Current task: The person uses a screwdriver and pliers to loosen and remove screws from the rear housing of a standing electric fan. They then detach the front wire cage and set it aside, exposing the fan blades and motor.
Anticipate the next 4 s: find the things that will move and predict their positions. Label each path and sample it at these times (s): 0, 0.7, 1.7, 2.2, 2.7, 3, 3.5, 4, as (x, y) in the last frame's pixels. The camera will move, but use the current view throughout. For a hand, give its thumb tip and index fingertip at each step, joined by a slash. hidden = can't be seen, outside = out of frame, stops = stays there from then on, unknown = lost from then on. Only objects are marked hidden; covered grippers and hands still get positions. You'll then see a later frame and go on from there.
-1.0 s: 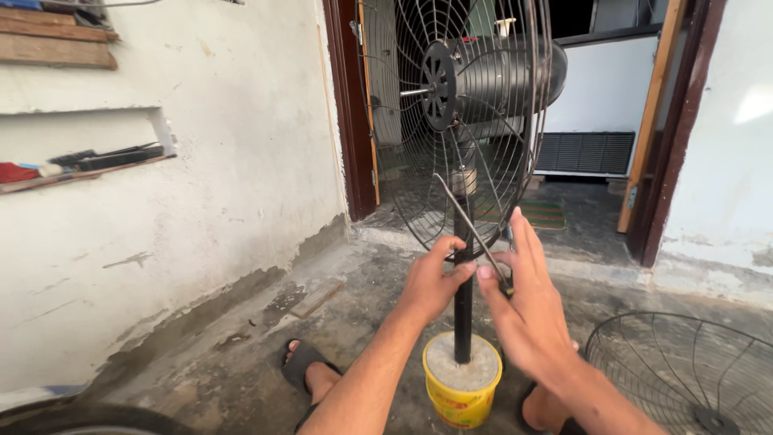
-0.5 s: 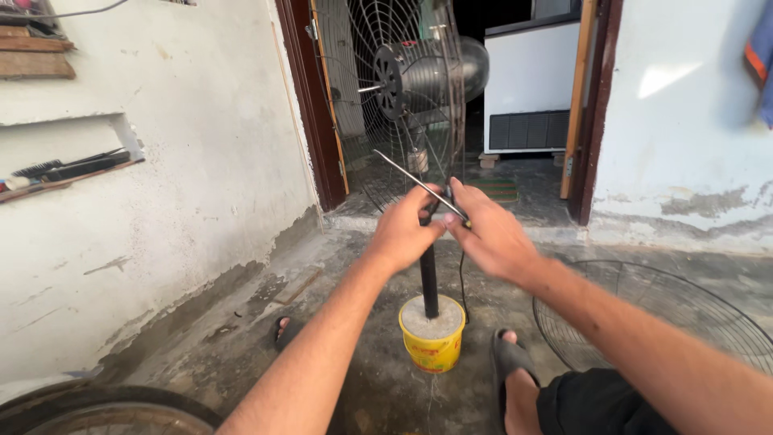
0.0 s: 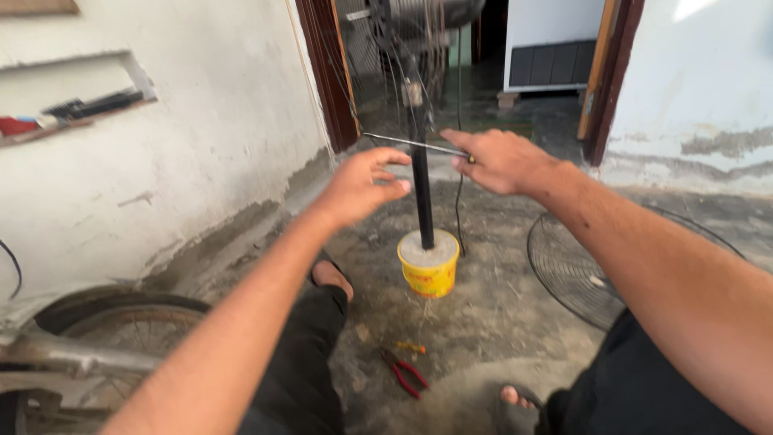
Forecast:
long screwdriver with black handle: (425, 146) (451, 81) (461, 192) (481, 241) (483, 272) (485, 287) (494, 295) (500, 322)
small metal screw: hidden hidden hidden hidden hidden (470, 299) (477, 315) (483, 331)
left hand: (408, 189)/(409, 162) (420, 134)/(423, 126) (434, 247)/(434, 247) (423, 254)/(414, 247) (426, 255)/(422, 252) (428, 259)/(427, 257) (483, 297)/(483, 295) (483, 329)/(483, 326)
right hand: (455, 163)/(447, 130) (467, 105)/(468, 101) (460, 214)/(453, 212) (476, 258)/(470, 256) (475, 284)/(470, 282) (476, 299)/(472, 298) (484, 305)/(480, 306) (488, 332)/(487, 334)

